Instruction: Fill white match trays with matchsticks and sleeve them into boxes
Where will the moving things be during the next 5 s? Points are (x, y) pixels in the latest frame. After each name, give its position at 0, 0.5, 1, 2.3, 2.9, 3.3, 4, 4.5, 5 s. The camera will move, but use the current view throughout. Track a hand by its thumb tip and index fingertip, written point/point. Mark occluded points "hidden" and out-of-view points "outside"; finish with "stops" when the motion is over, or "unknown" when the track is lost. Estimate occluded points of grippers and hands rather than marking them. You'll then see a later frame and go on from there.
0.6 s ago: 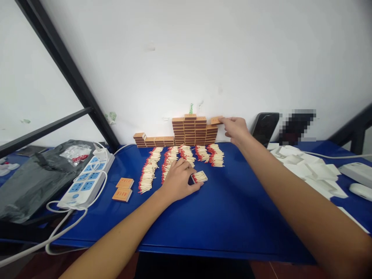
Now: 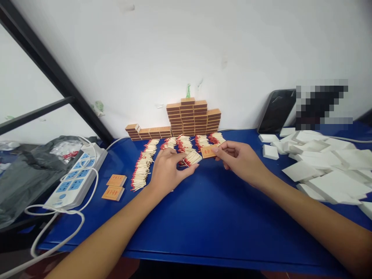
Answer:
orange matchbox sleeve: (209, 151) (209, 151) (208, 155) (160, 136) (141, 127) (142, 128) stops
left hand: (196, 165)/(188, 157) (196, 163)/(189, 157) (200, 169)/(194, 156) (161, 142)/(160, 134) (141, 128)/(144, 126) (142, 130)/(146, 130) (147, 131)/(150, 130) (173, 155)/(173, 150) (185, 168)/(184, 165)
right hand: (207, 149)/(215, 156) (210, 147)/(215, 156) (209, 148)/(213, 147) (212, 150)/(204, 146) (210, 152)/(207, 157) (216, 145)/(220, 155) (220, 143)/(221, 148) (253, 140)/(259, 140) (255, 151)/(266, 149)

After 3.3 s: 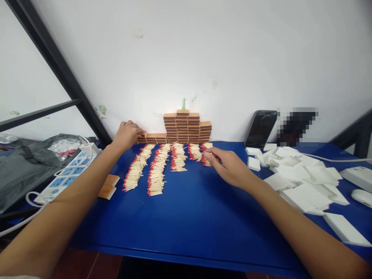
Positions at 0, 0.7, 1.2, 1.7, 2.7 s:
empty white match tray: (254, 164) (254, 164) (254, 164) (251, 162) (192, 187)
left hand: (140, 135)/(144, 135) (144, 136)/(148, 136) (166, 160)/(166, 156) (176, 173)/(175, 170) (188, 197)/(188, 180)
right hand: (204, 154)/(208, 163) (209, 152)/(210, 158) (240, 153)/(245, 153) (242, 162)/(251, 162) (213, 166)/(216, 168)

